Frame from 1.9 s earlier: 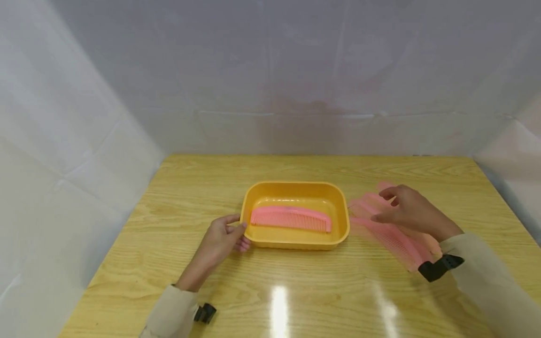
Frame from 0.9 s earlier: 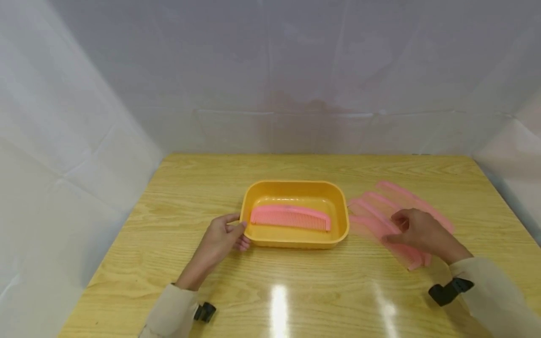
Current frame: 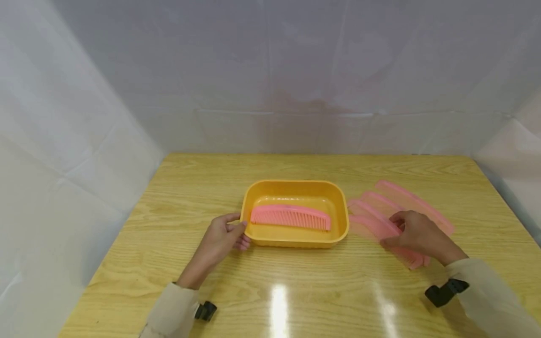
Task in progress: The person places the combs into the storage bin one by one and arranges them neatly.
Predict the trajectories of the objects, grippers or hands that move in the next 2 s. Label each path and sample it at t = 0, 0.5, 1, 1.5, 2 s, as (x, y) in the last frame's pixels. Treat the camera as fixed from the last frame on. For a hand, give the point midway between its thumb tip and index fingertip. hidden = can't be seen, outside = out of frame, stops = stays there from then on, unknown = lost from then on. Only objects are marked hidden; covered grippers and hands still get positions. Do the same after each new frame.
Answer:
pink plastic comb: (385, 230) (385, 230) (385, 217) (378, 202) (369, 194)
right hand: (373, 231) (374, 230) (375, 221) (370, 207) (358, 199)

